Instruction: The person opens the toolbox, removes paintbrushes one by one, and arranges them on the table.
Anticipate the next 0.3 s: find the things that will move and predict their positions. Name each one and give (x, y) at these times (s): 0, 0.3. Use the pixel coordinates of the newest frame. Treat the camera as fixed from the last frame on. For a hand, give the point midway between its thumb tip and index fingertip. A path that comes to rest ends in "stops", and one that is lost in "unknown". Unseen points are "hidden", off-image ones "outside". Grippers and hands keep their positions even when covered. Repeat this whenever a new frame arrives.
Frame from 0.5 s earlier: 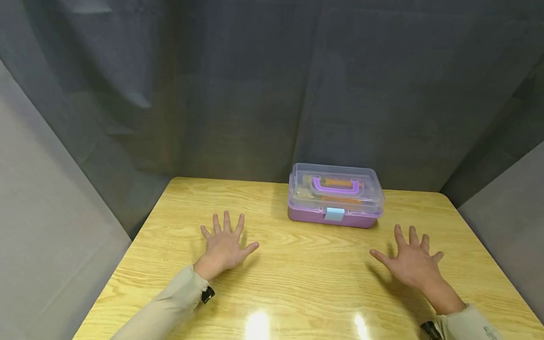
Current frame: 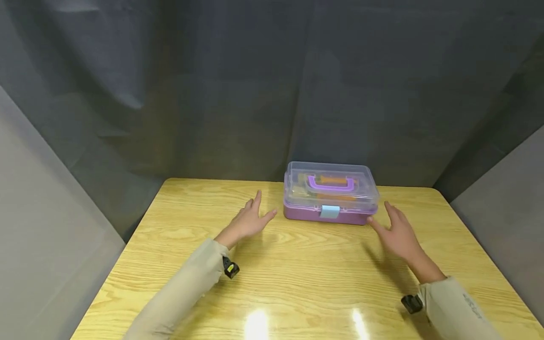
left hand: (276, 197) (292, 178)
right hand: (384, 208) (381, 186)

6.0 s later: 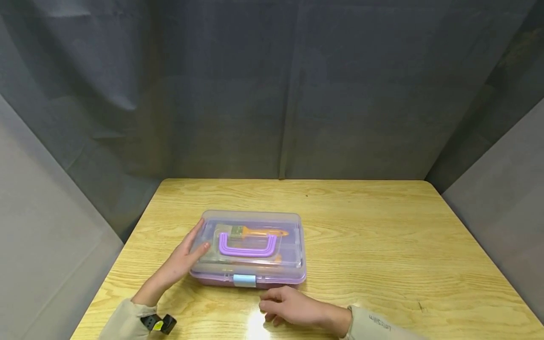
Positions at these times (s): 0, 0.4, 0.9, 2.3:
right hand: (268, 296) (259, 289) (258, 281) (258, 293)

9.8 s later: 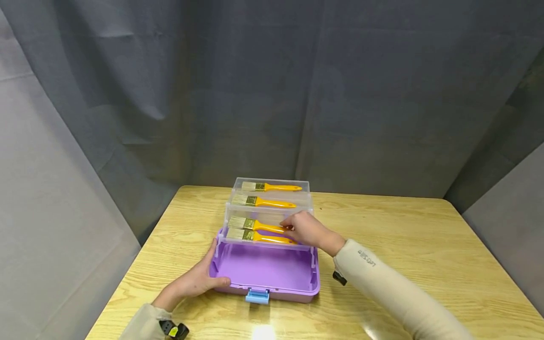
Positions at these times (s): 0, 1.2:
yellow-handled paintbrush: (262, 226) (287, 220)
right hand: (288, 229) (315, 216)

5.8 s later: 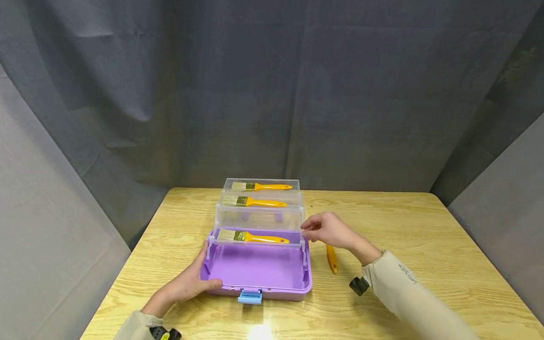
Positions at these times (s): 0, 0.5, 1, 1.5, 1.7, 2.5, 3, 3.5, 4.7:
yellow-handled paintbrush: (253, 238) (253, 238) (254, 238) (251, 235) (250, 231) (262, 225) (288, 219) (331, 215) (370, 226)
right hand: (309, 231) (289, 235) (286, 236) (283, 232) (281, 226) (286, 219) (314, 214) (355, 212) (391, 225)

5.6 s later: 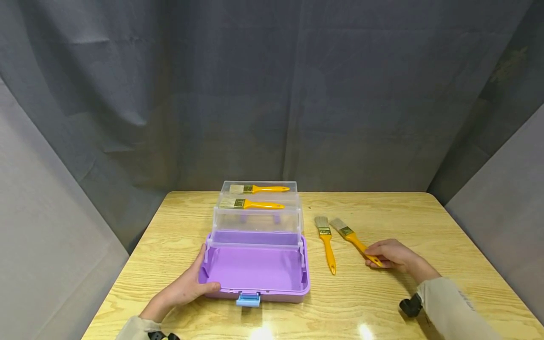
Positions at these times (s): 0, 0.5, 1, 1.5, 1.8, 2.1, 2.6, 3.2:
yellow-handled paintbrush: (357, 242) (350, 243) (348, 243) stops
right hand: (369, 249) (359, 254) (357, 252) (356, 253) (357, 254) (359, 252) (337, 218) (300, 199)

